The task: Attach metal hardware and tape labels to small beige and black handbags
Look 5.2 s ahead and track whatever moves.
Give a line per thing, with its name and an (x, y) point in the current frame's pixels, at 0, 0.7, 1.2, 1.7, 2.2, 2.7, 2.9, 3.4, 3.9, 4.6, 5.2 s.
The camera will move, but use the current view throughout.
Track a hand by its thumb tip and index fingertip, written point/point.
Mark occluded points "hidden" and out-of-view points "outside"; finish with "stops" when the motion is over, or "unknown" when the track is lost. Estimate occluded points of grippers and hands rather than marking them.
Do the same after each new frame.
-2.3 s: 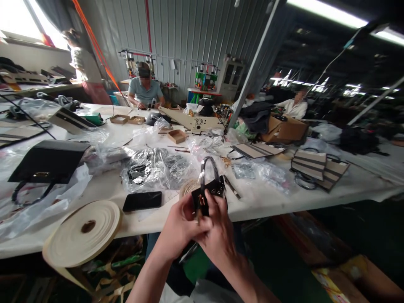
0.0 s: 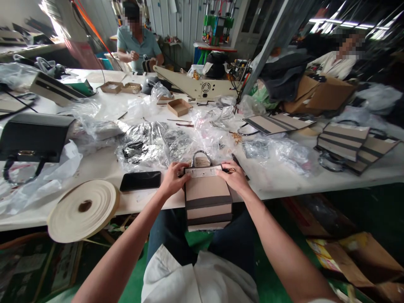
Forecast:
beige and black striped handbag panel with handle: (208, 194) (206, 197) (206, 197) (208, 197) (208, 196) (210, 199) (208, 196) (206, 198) (206, 200) (200, 199) (205, 196)
small silver metal backing plate: hidden hidden hidden hidden hidden hidden hidden hidden hidden (137, 150) (206, 178)
left hand: (189, 174)/(189, 169) (188, 176)/(186, 169) (189, 176)/(190, 176) (189, 177)/(192, 176) (186, 179)/(192, 178) (187, 180)/(192, 178) (187, 180)/(192, 178) (186, 180)/(192, 178) (186, 180)/(191, 178) (187, 179)/(192, 176) (184, 179)/(186, 171)
right hand: (217, 170)/(216, 168) (219, 173)/(214, 166) (219, 173)/(218, 163) (218, 173)/(218, 165) (217, 173)/(218, 165) (218, 174)/(233, 159) (218, 174)/(233, 161) (217, 172)/(222, 168) (145, 154)/(144, 154) (142, 153)/(139, 154) (209, 180)/(206, 178)

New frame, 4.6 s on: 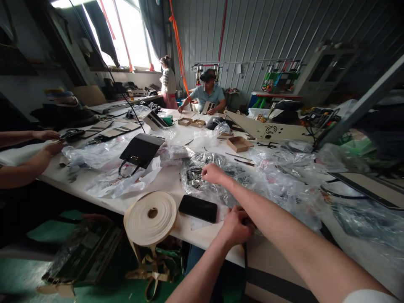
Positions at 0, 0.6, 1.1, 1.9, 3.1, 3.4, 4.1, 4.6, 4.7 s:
beige and black striped handbag panel with handle: (273, 268) (279, 266) (280, 265) (289, 271) (281, 266) (287, 268) stops
small silver metal backing plate: (201, 175) (290, 241) (297, 251) (291, 254) (286, 252) (298, 242) (283, 238) stops
left hand: (254, 228)/(260, 227) (249, 225)/(251, 216) (272, 229)/(257, 220) (296, 240)/(269, 230) (280, 240)/(274, 236) (280, 246)/(279, 237) (279, 248)/(278, 239) stops
right hand: (204, 178)/(203, 179) (298, 247)/(290, 240) (303, 258)/(295, 257) (297, 261)/(290, 259) (292, 259)/(286, 259) (304, 245)/(297, 242) (287, 240)/(282, 239) (290, 243)/(281, 245) (289, 246)/(280, 246)

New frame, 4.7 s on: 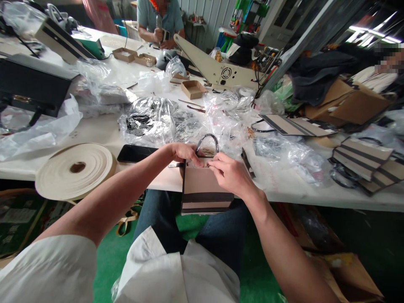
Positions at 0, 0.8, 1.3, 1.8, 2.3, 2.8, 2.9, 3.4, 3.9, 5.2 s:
long dark metal hand tool: (247, 164) (247, 164) (249, 161) (265, 165) (247, 159) (227, 159) (227, 159) (230, 160) (214, 156) (226, 164)
right hand: (212, 167)/(206, 169) (213, 169)/(204, 170) (247, 149)/(246, 147) (258, 155)/(261, 155) (251, 136)/(250, 164) (231, 135)/(230, 161) (230, 136)/(228, 161) (248, 132)/(243, 156) (212, 117)/(224, 139) (236, 143)/(235, 168)

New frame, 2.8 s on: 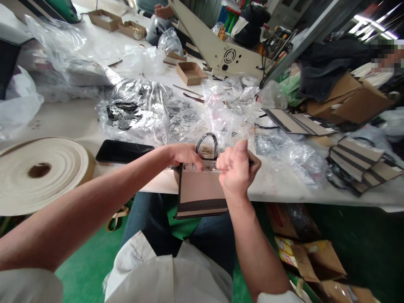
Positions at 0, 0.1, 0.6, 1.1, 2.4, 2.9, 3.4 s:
long dark metal hand tool: (234, 167) (232, 166) (236, 168) (216, 161) (229, 173) (226, 173) (225, 166)
right hand: (244, 140)/(236, 170) (242, 141)/(234, 169) (263, 135)/(251, 163) (217, 112)/(228, 140) (251, 153)/(242, 179) (241, 146)/(236, 173) (244, 118)/(239, 149)

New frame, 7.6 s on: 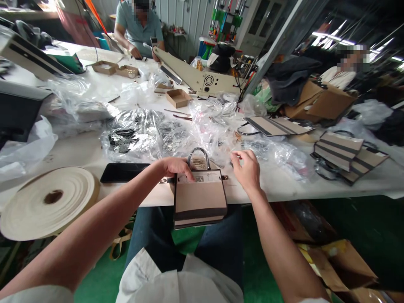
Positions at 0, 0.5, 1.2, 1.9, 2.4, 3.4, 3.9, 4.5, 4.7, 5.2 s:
beige and black striped handbag panel with handle: (199, 197) (201, 196) (200, 195) (194, 195) (195, 194) (210, 186) (197, 188) (193, 194) (194, 197) (195, 198)
long dark metal hand tool: (232, 162) (238, 170) stops
small silver metal backing plate: (199, 178) (201, 182) (200, 178) (194, 173) (193, 174) (204, 175) (192, 175) stops
left hand: (196, 183)/(200, 178) (196, 186)/(198, 184) (185, 184)/(186, 182) (180, 171)/(181, 169) (180, 172)/(180, 162) unknown
right hand: (232, 155)/(232, 154) (218, 182)/(213, 177) (215, 175)/(211, 166) (210, 173)/(207, 165) (208, 174)/(206, 164) (218, 171)/(217, 160) (278, 154)/(272, 153) (269, 151)/(266, 148) (252, 147)/(245, 145) (217, 144)/(214, 141)

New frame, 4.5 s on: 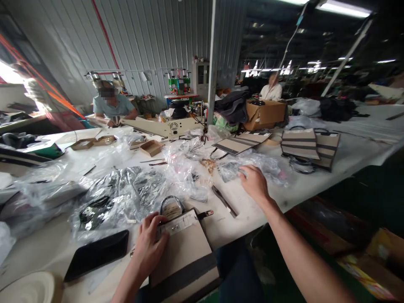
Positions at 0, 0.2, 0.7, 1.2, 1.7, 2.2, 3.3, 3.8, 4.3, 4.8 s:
beige and black striped handbag panel with handle: (181, 252) (183, 256) (184, 257) (183, 257) (184, 258) (184, 258) (185, 258) (180, 260) (175, 268) (174, 264)
tiny metal fastener: hidden hidden hidden hidden (200, 178) (200, 179) (187, 224) (175, 227) (152, 238) (151, 240)
left hand: (164, 231)/(167, 222) (164, 232)/(167, 222) (165, 235)/(167, 223) (165, 235)/(167, 223) (165, 235)/(168, 222) (165, 235)/(168, 222) (166, 235)/(169, 222) (152, 235)/(159, 220) (153, 237)/(155, 232) (153, 240)/(157, 231)
right hand: (240, 173)/(237, 170) (220, 176)/(215, 175) (196, 180)/(192, 178) (199, 173)/(198, 174) (198, 176)/(200, 176) (196, 176)/(200, 175) (187, 227)/(188, 224) (180, 226)/(176, 227) (155, 242)/(153, 241) (154, 242)/(151, 243)

